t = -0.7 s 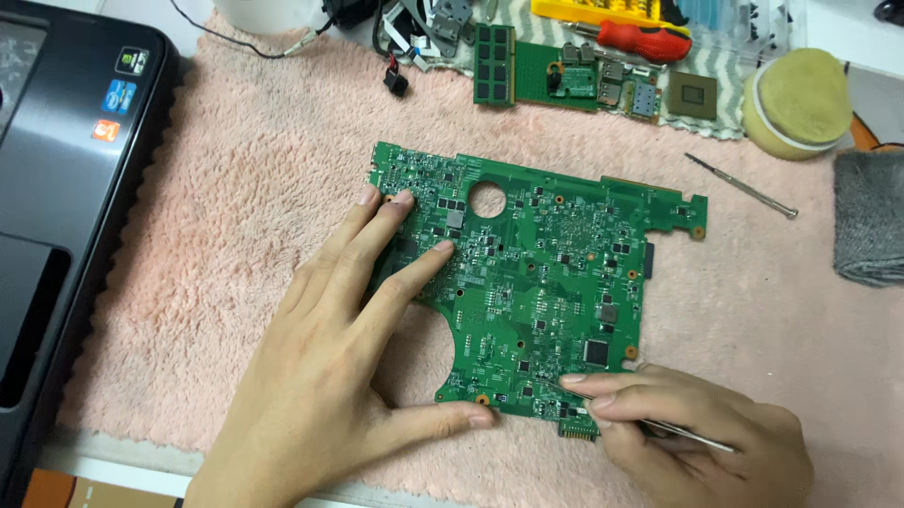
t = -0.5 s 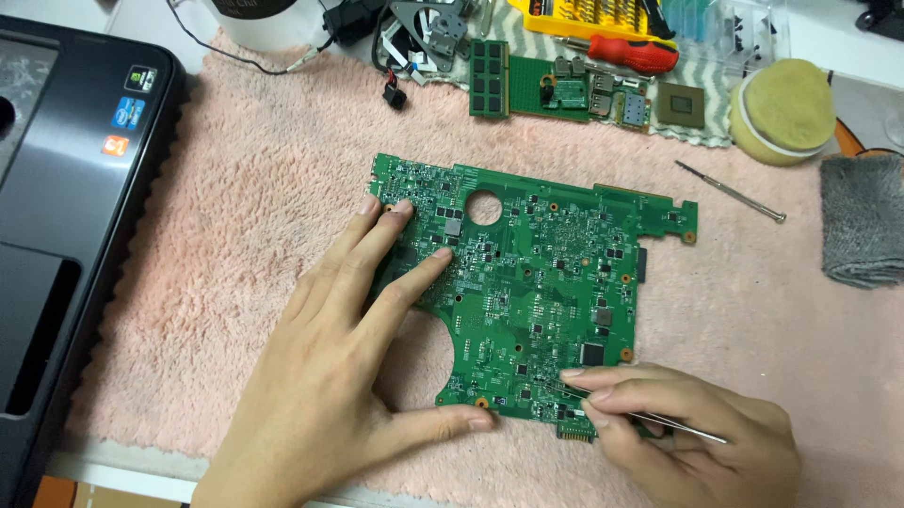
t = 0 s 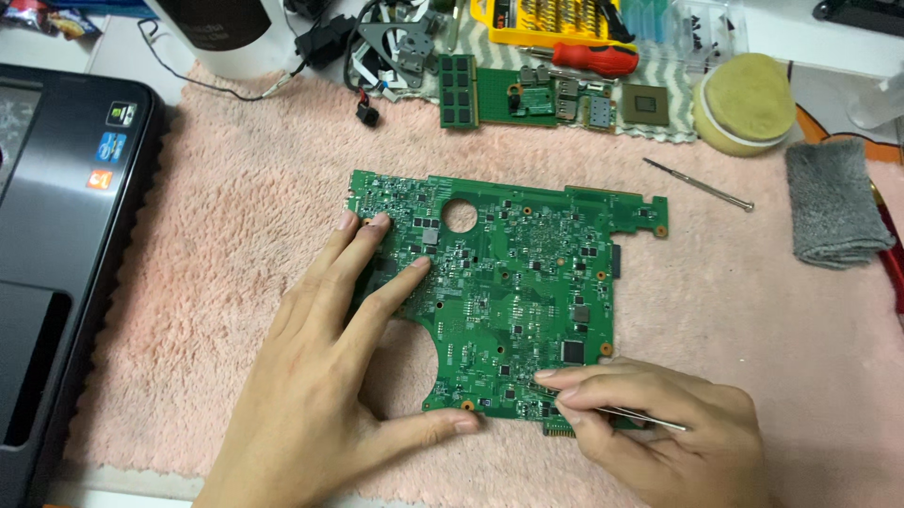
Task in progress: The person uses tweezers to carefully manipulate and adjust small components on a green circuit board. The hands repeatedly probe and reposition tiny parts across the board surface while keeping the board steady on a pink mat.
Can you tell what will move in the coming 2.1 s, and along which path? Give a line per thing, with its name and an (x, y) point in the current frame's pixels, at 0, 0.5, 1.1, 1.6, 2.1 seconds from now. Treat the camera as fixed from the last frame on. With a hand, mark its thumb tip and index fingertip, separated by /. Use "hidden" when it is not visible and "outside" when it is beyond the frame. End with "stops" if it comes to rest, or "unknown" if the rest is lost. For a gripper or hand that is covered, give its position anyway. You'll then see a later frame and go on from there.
metal tweezers: (619, 411) (655, 393) (629, 388) stops
right hand: (566, 400)/(566, 401) (602, 391)/(602, 381) (576, 380)/(579, 378) stops

